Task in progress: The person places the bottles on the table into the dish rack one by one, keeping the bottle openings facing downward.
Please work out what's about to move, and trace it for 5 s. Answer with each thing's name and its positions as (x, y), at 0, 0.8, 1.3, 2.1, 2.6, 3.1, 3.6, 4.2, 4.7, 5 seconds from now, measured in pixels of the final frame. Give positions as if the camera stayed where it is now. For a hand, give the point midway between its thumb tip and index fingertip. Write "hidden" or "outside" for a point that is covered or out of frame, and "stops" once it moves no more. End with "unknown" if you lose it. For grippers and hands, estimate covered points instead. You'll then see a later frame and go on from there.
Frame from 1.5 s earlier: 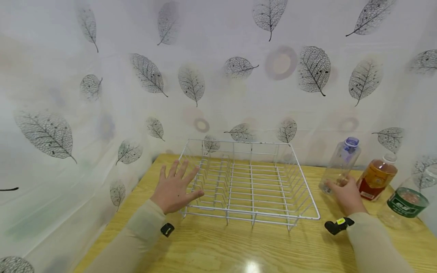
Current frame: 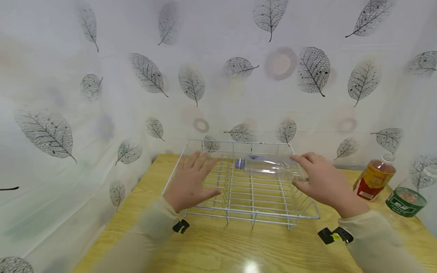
clear purple-tinted plastic bottle: (270, 165) (252, 177) (252, 177) (262, 161) (260, 161) (258, 162) (263, 161) (270, 151) (270, 143) (265, 141)
left hand: (219, 174) (248, 182) (246, 179) (254, 173) (258, 174) (255, 173) (231, 176) (188, 173) (170, 175) (170, 178)
right hand: (291, 170) (264, 177) (265, 173) (270, 151) (261, 146) (256, 146) (261, 143) (270, 134) (272, 124) (266, 123)

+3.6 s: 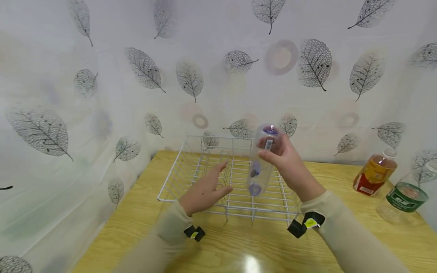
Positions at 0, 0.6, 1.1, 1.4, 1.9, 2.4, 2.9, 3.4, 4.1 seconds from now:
clear purple-tinted plastic bottle: (262, 158) (269, 148) (270, 139) (264, 137) (248, 137) (245, 137) stops
left hand: (231, 174) (187, 170) (168, 172) (169, 175) stops
right hand: (261, 140) (270, 130) (272, 120) (265, 119) (250, 121) (245, 128) (250, 122) (262, 115) (277, 116)

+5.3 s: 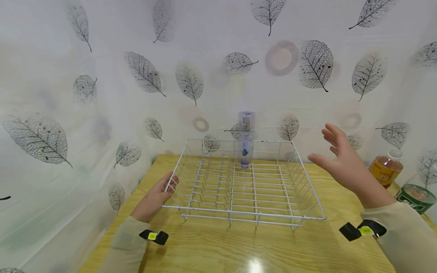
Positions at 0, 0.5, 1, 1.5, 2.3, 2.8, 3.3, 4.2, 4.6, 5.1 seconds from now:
clear plastic bottle with green label: (417, 197) (417, 197) (417, 197) (417, 197) (413, 198) (411, 197) (412, 195) (363, 172) (341, 171) (295, 176)
left hand: (171, 182) (172, 182) (172, 182) (171, 182) (172, 182) (171, 182) (172, 182) (176, 173) (183, 172) (203, 175)
right hand: (320, 138) (342, 154) (377, 174) (432, 188) (427, 201) (420, 200) (418, 200) (355, 174) (341, 174) (301, 181)

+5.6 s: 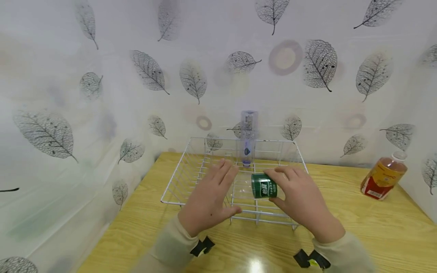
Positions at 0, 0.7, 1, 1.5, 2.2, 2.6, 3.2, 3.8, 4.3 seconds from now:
clear plastic bottle with green label: (259, 186) (248, 189) (248, 188) (243, 180) (252, 176) (258, 180) (260, 180) (267, 177) (270, 176)
left hand: (240, 189) (243, 189) (242, 189) (238, 182) (248, 181) (253, 185) (249, 185) (201, 174) (176, 170)
right hand: (268, 186) (253, 188) (253, 187) (264, 172) (262, 167) (256, 171) (256, 171) (266, 166) (269, 164)

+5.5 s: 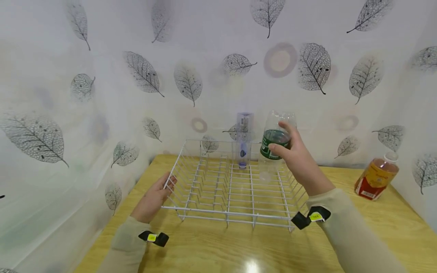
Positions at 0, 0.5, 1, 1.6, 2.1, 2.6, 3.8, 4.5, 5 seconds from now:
clear plastic bottle with green label: (274, 146) (268, 136) (263, 140) stops
right hand: (275, 131) (270, 124) (265, 130) stops

